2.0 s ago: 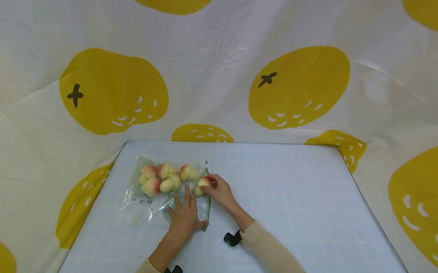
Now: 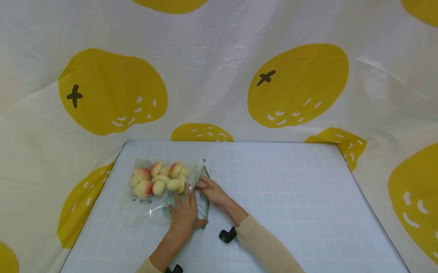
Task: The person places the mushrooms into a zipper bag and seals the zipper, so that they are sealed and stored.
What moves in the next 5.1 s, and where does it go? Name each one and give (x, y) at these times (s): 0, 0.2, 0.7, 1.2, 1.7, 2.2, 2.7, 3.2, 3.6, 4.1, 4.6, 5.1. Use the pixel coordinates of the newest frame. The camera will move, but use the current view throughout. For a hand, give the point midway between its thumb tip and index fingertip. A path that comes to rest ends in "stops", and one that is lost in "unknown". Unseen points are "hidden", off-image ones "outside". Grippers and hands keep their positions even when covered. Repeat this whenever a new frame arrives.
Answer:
left hand: (199, 208) (199, 208) (199, 208) (199, 208) (201, 206) (201, 205) (195, 201) (199, 193) (202, 173) (202, 154) (207, 153) (206, 157)
right hand: (195, 187) (196, 185) (201, 183) (209, 181) (217, 181) (223, 181) (230, 180) (234, 178) (233, 177) (228, 170) (218, 164) (211, 163)

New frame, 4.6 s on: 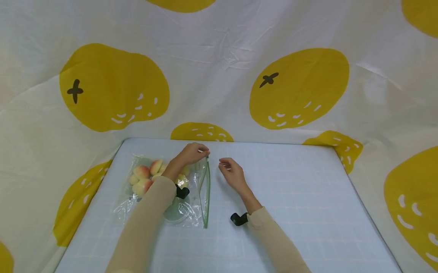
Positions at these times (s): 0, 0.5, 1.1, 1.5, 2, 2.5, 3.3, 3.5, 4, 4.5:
right hand: (218, 164) (211, 163) (207, 163) (208, 162) (208, 163) (208, 165) (208, 170) (207, 171) (207, 173) (207, 177)

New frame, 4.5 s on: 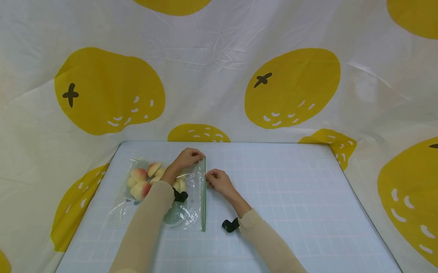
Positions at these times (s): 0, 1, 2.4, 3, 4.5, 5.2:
right hand: (204, 177) (203, 184) (203, 195) (203, 201) (203, 213) (203, 219)

